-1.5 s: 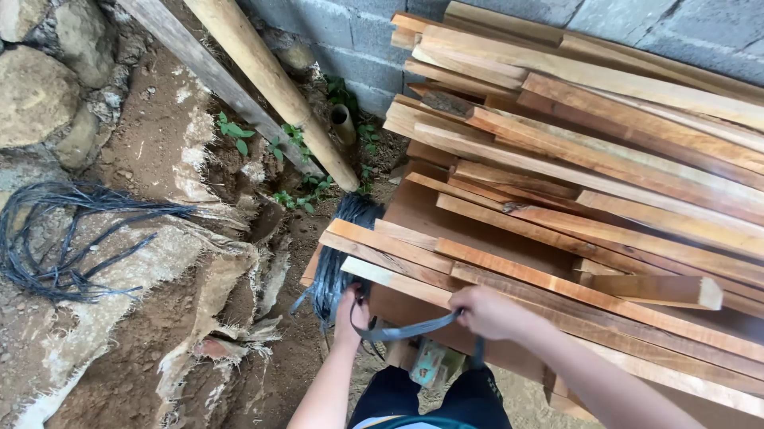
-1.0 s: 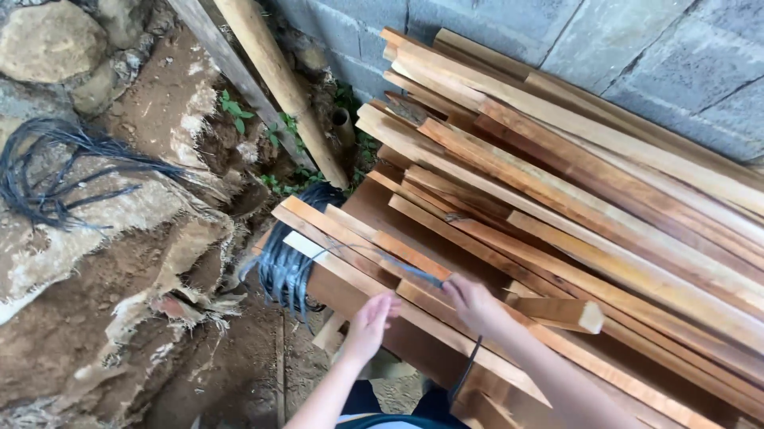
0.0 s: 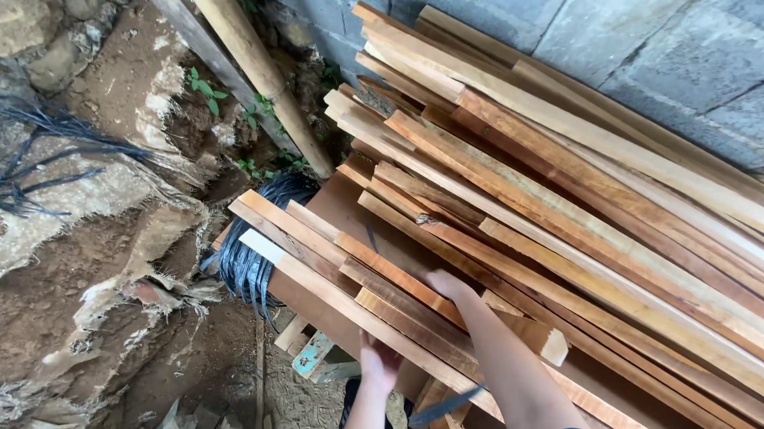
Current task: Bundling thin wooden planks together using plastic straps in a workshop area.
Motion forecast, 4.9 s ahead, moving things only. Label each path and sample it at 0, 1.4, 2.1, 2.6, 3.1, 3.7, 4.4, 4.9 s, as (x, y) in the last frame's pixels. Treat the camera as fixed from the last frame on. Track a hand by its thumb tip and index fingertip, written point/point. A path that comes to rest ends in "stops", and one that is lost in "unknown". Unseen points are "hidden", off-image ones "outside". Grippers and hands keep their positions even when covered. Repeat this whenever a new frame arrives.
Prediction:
dark plastic strap: (444, 405) (455, 273) (425, 331) (471, 281) (433, 317) (423, 324) (445, 282) (449, 276)
left hand: (356, 331)/(386, 327) (392, 389)/(399, 406) (460, 286)/(445, 284) (480, 285)/(476, 285) (484, 272)/(457, 275) (439, 298)/(426, 302) (445, 296)/(444, 290) (449, 279)/(447, 288)
right hand: (417, 270)/(433, 281) (461, 307)/(463, 296) (449, 308)/(449, 310) (452, 295)/(449, 291) (451, 288)/(445, 293) (457, 282)/(453, 280) (458, 283)/(454, 275) (459, 275)/(454, 293)

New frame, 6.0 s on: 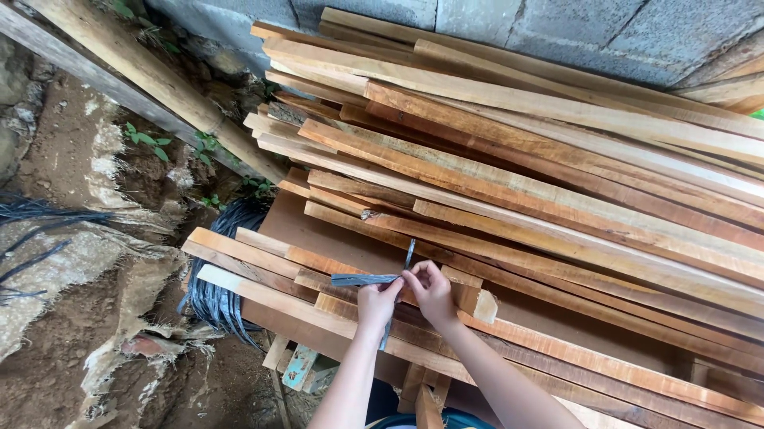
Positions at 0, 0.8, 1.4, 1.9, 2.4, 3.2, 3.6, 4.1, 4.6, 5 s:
dark plastic strap: (395, 281) (394, 290) (393, 298) (394, 296) (392, 290) (404, 271) (403, 294) (393, 326) (412, 265) (413, 288)
left hand: (403, 283)/(401, 289) (397, 280)/(396, 284) (399, 277)/(398, 281) (388, 269)/(396, 267) (392, 293)/(405, 304) (403, 278)/(408, 300) (405, 307)/(407, 319) (404, 303)/(407, 292) (415, 269)/(414, 287) (411, 298)/(411, 305)
right hand: (405, 274)/(412, 274) (400, 290)/(395, 272) (404, 291)/(403, 290) (402, 272)/(395, 276) (416, 260)/(407, 266) (409, 272)/(407, 281) (406, 269)/(402, 274) (410, 263)/(403, 271) (411, 270)/(405, 276) (416, 258)/(411, 264)

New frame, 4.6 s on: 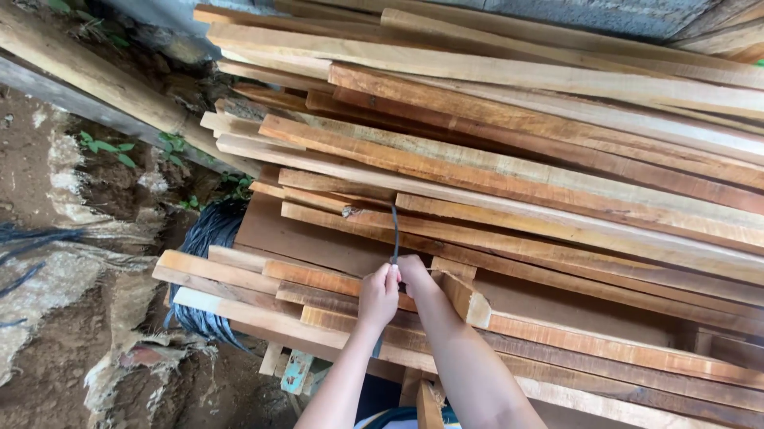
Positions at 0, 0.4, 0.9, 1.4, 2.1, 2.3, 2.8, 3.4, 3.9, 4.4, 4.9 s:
dark plastic strap: (394, 260) (397, 286) (396, 293) (395, 293) (400, 293) (399, 294) (391, 283) (390, 290) (402, 307) (406, 307) (397, 303)
left hand: (395, 268)/(396, 286) (394, 300)/(395, 308) (395, 306)/(393, 304) (395, 308)/(393, 309) (394, 309)/(394, 307) (393, 307)/(394, 305) (389, 296)/(394, 308) (386, 309)/(389, 318) (394, 320)/(394, 318) (397, 321)/(397, 326) (395, 320)/(394, 325)

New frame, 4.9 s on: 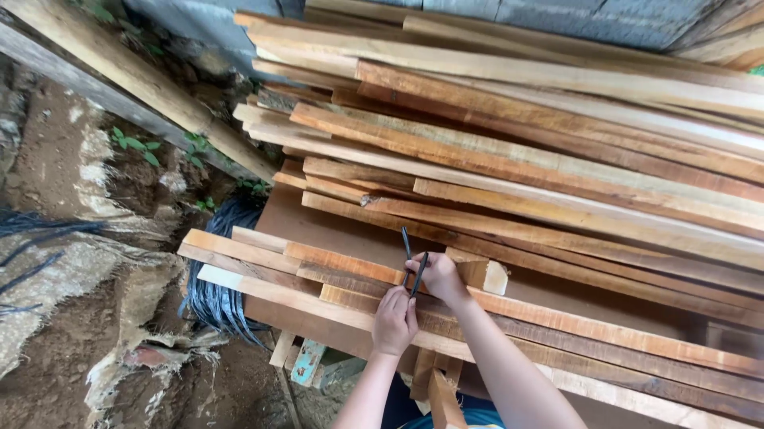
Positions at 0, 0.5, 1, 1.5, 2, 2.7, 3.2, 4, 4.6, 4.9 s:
left hand: (413, 298)/(410, 306) (397, 287)/(408, 298) (403, 253)/(414, 261) (409, 265)/(414, 257) (399, 281)/(399, 279) (403, 274)/(400, 275) (403, 277)/(403, 275) (406, 280)/(407, 276) (406, 278)/(406, 275) (400, 279)/(401, 275)
right hand: (410, 266)/(410, 266) (418, 258)/(412, 262) (412, 261)/(412, 262) (408, 268)/(409, 272) (411, 261)/(410, 269) (416, 275)/(409, 267) (416, 273)/(410, 271) (412, 288)/(417, 279) (413, 279)/(414, 275) (418, 279)/(420, 285)

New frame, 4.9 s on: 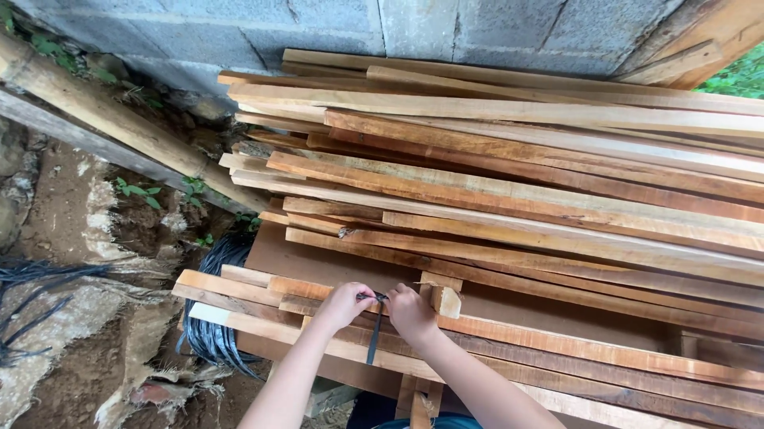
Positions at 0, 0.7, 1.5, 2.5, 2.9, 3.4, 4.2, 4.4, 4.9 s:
dark plastic strap: (378, 315) (378, 314) (387, 293) (381, 309) (382, 321) (384, 321) stops
left hand: (371, 304)/(373, 299) (369, 283)/(363, 284) (389, 292)/(384, 292) (382, 291)/(383, 289) (388, 296)/(387, 296) (389, 293)/(385, 293) (367, 337)/(358, 346) (373, 339)/(358, 343) (374, 342)/(374, 335)
right hand: (391, 303)/(393, 308) (395, 315)/(399, 310) (391, 267)/(384, 276) (384, 279)/(381, 282) (389, 259)/(381, 264) (391, 250)/(383, 256) (373, 298)/(397, 306) (368, 306)/(396, 315) (370, 305)/(391, 311)

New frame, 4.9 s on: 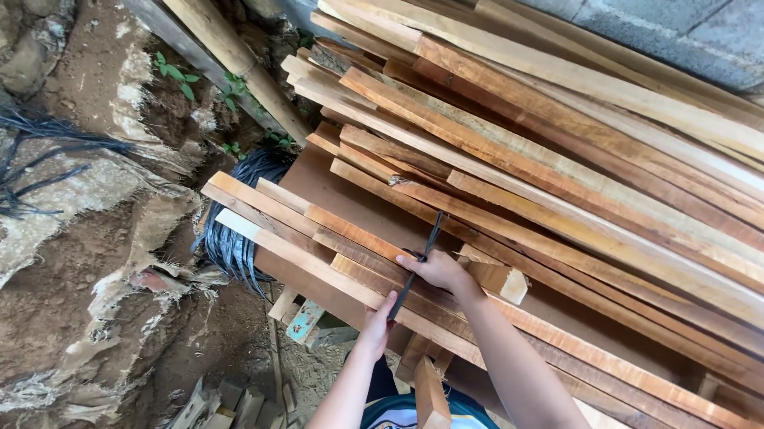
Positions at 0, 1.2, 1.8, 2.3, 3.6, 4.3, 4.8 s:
dark plastic strap: hidden hidden hidden (250, 269) (255, 250) (243, 266) (334, 251)
left hand: (391, 296)/(389, 290) (358, 278)/(382, 280) (259, 282)/(262, 279) (236, 255)/(240, 249) (234, 252)/(240, 246) (238, 257)/(245, 253) (268, 263)/(267, 260)
right hand: (400, 260)/(416, 271) (390, 253)/(400, 258) (270, 266)/(272, 263) (259, 248)/(264, 251) (271, 260)/(272, 258) (248, 301)/(244, 297) (363, 283)/(347, 287)

